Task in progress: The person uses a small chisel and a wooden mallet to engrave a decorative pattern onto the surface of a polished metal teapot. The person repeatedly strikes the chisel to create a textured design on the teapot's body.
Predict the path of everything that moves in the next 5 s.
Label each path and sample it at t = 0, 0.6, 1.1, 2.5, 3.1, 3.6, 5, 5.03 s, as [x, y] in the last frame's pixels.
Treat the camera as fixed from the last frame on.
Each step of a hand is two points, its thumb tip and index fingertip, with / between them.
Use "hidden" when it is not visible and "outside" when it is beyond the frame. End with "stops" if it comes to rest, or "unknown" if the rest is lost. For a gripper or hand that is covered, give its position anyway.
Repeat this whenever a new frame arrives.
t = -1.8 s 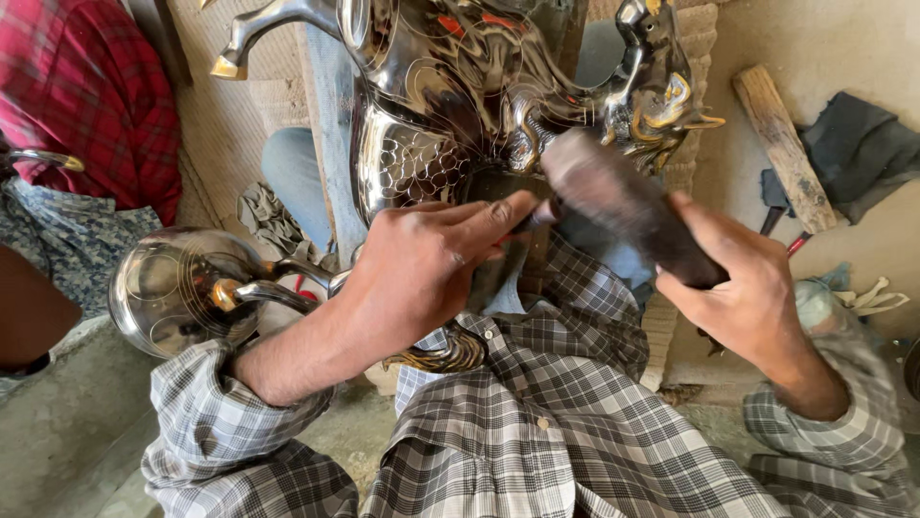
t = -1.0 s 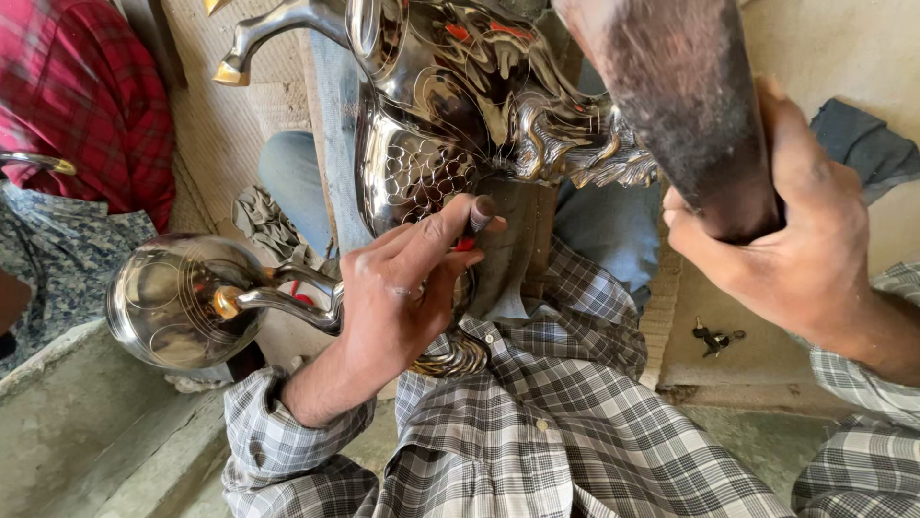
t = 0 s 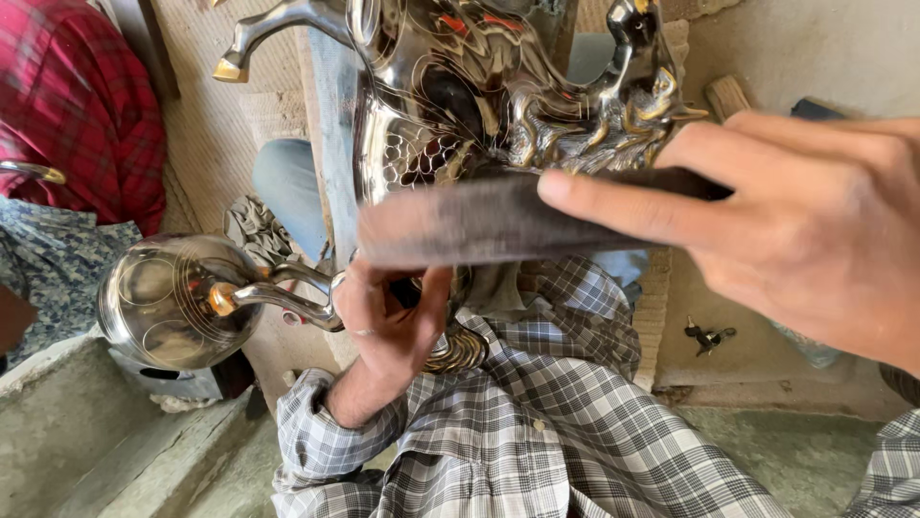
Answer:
dark wooden mallet: [525, 216] [718, 167] [734, 140] [691, 108] [712, 132] [622, 209] [576, 170] [578, 163]
small chisel with red band: [425, 206] [422, 164] [451, 159] [522, 139] [552, 152] [564, 191] hidden hidden
left hand: [441, 252]/[407, 250] [447, 169]/[422, 124] [475, 159]/[434, 146] [508, 160]/[533, 104] [527, 171]/[572, 121] [538, 196]/[596, 168] [450, 184]/[434, 161] [448, 184]/[434, 168]
right hand: [679, 206]/[569, 194] [610, 246]/[653, 217] [663, 239]/[721, 212] [693, 201]/[730, 111] [653, 235]/[699, 165] [608, 263]/[662, 215] [670, 202]/[671, 185] [672, 199]/[683, 179]

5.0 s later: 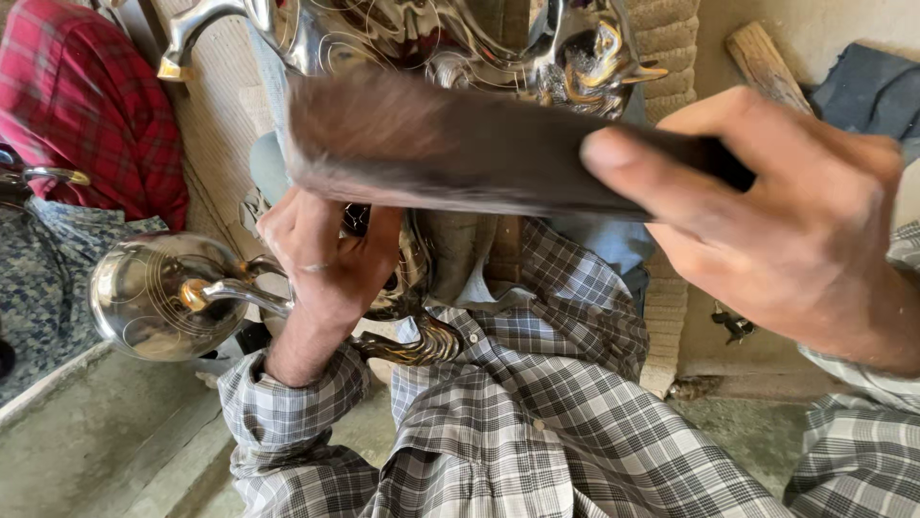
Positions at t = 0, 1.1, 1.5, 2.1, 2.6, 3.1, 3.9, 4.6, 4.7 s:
dark wooden mallet: [503, 151] [511, 120] [576, 119] [613, 87] [593, 100] [613, 114] [524, 91] [528, 121] [551, 125]
small chisel with red band: hidden [395, 181] [418, 164] [422, 163] [429, 174] [430, 172] [393, 194] [401, 192] [418, 193]
left hand: [392, 180]/[368, 166] [401, 181]/[382, 165] [420, 179]/[408, 134] [424, 183]/[408, 135] [424, 193]/[418, 142] [429, 187]/[434, 135] [401, 201]/[388, 161] [415, 200]/[389, 176] [424, 206]/[399, 167]
right hand: [629, 182]/[597, 165] [631, 161]/[625, 73] [630, 185]/[649, 100] [638, 170]/[636, 95] [654, 174]/[697, 72] [650, 186]/[696, 107] [620, 158]/[591, 83] [631, 162]/[588, 88] [653, 158]/[629, 91]

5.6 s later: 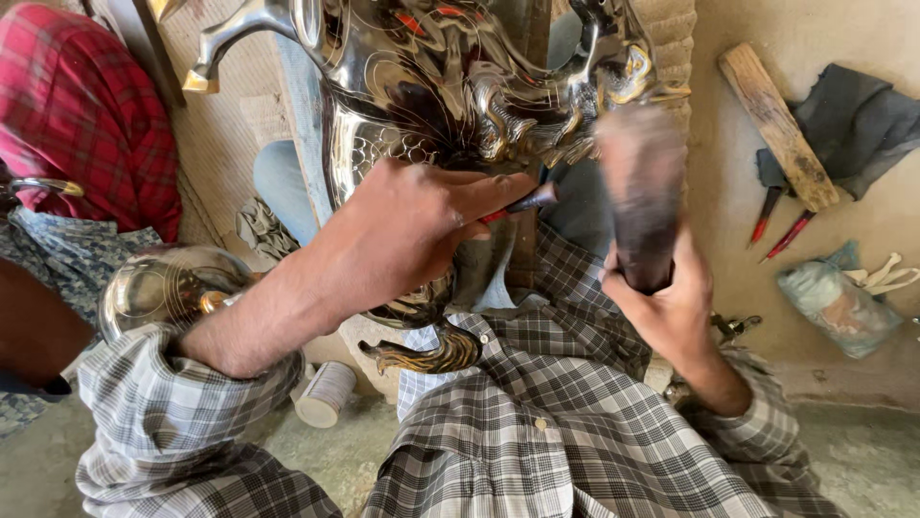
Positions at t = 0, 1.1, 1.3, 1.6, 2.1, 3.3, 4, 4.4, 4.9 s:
dark wooden mallet: [643, 199] [629, 182] [567, 165] [514, 176] [656, 105] [656, 237] [656, 237] [660, 218] [663, 201]
small chisel with red band: [510, 207] [392, 214] [393, 219] [413, 215] [447, 208] [237, 237] [249, 246] [258, 244] [299, 255]
light wooden block: [778, 127] [778, 127] [778, 127] [778, 127] hidden [759, 100] [448, 228] [416, 231] [416, 231]
polished metal horse statue: [402, 122] [402, 122] [402, 122] [402, 122] [402, 122] [403, 148] [397, 143] [405, 140] [370, 135]
left hand: [481, 232]/[522, 182] [412, 222]/[373, 185] [418, 221]/[378, 193] [412, 231]/[380, 201] [446, 217]/[454, 167] [224, 234]/[227, 210] [239, 255]/[240, 230] [247, 251]/[246, 227] [335, 265]/[314, 248]
right hand: [608, 261]/[643, 184] [632, 226]/[684, 179] [653, 201]/[661, 156] [610, 204]/[558, 161] [654, 194]/[700, 86] [758, 154]/[798, 126] [485, 218]/[502, 162] [528, 255]/[552, 198] [660, 231]/[679, 178]

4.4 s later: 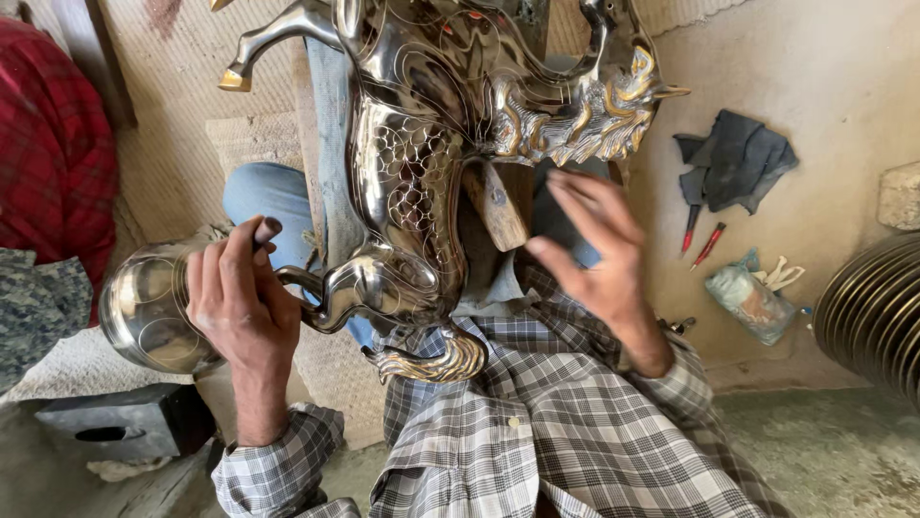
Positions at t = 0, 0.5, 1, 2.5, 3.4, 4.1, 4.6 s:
dark wooden mallet: [618, 224] [613, 214] [744, 230] [482, 151] [581, 172] [669, 249] [604, 277]
small chisel with red band: [263, 235] [339, 232] [418, 182] [403, 224] [471, 192] [512, 227] [518, 258]
polished metal horse statue: [420, 137] [428, 88] stops
left hand: [250, 242]/[252, 216] [371, 244]/[357, 223] [437, 198]/[426, 146] [412, 228]/[392, 206] [460, 205]/[482, 159] [477, 235]/[535, 206] [492, 260]/[545, 248]
right hand: [538, 241]/[559, 189] [613, 240]/[628, 193] [668, 272]/[722, 192] [690, 131]/[602, 163] [648, 220]/[663, 172] [613, 270]/[668, 231] [609, 281]/[653, 264]

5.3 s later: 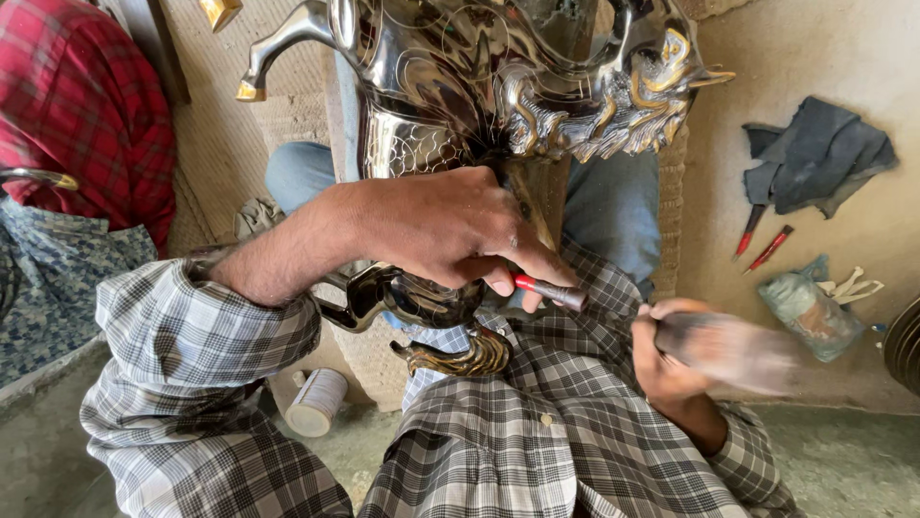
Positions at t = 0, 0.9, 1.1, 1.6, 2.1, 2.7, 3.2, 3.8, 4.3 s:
dark wooden mallet: [719, 350] [594, 170] [573, 149] [577, 154] [600, 137] [699, 147] [641, 274] [616, 328] [691, 333]
small chisel with red band: [543, 289] [398, 231] [402, 232] [444, 215] [457, 214] [500, 229] [519, 266] [515, 307] [540, 255]
left hand: [514, 296]/[571, 290] [430, 241]/[385, 210] [433, 245]/[385, 216] [452, 231]/[437, 187] [464, 230]/[456, 180] [472, 242]/[505, 204] [464, 264]/[539, 246] [493, 305]/[546, 310] [515, 275]/[559, 235]
right hand: [639, 317]/[656, 311] [667, 206]/[668, 160] [667, 202]/[647, 129] [687, 191]/[614, 115] [690, 204]/[638, 115] [674, 247]/[689, 164] [661, 279]/[709, 255] [636, 308]/[675, 295] [617, 297]/[636, 288]

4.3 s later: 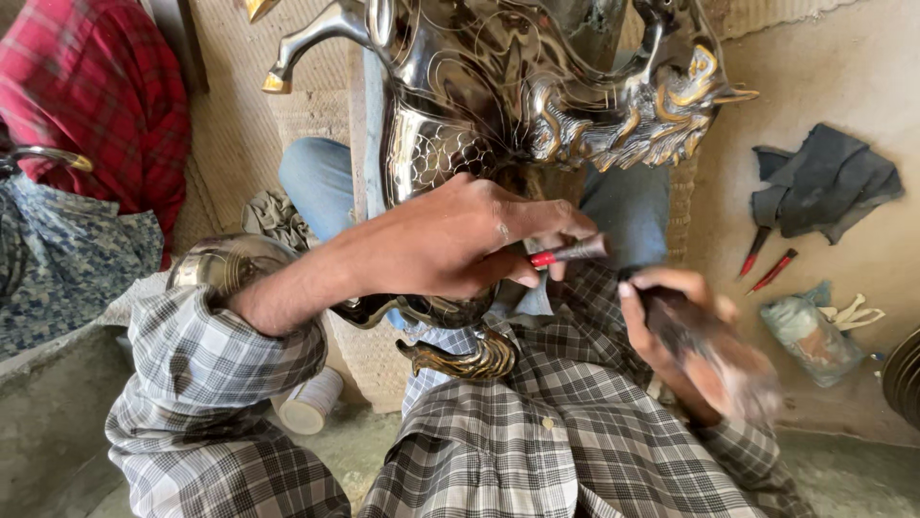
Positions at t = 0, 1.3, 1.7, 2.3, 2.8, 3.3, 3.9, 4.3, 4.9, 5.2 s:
dark wooden mallet: [701, 342] [694, 246] [610, 166] [572, 155] [654, 131] [761, 158] [640, 252] [661, 268] [707, 268] [635, 257]
small chisel with red band: [558, 255] [475, 208] [430, 226] [459, 226] [497, 201] [526, 218] [546, 245] [566, 218] [570, 242] [557, 237]
left hand: [531, 274]/[578, 236] [487, 229]/[493, 184] [455, 238]/[416, 196] [472, 233]/[447, 195] [500, 227]/[499, 172] [517, 243]/[539, 190] [525, 258]/[563, 232] [548, 231]/[585, 194] [553, 248]/[597, 222] [533, 242]/[569, 216]
right hand: [628, 303]/[648, 295] [644, 289]/[700, 255] [676, 204]/[689, 154] [696, 195]/[607, 129] [702, 221]/[680, 127] [697, 240]/[746, 179] [658, 288]/[690, 250] [639, 310]/[684, 259] [641, 310]/[688, 286] [641, 301]/[670, 262]

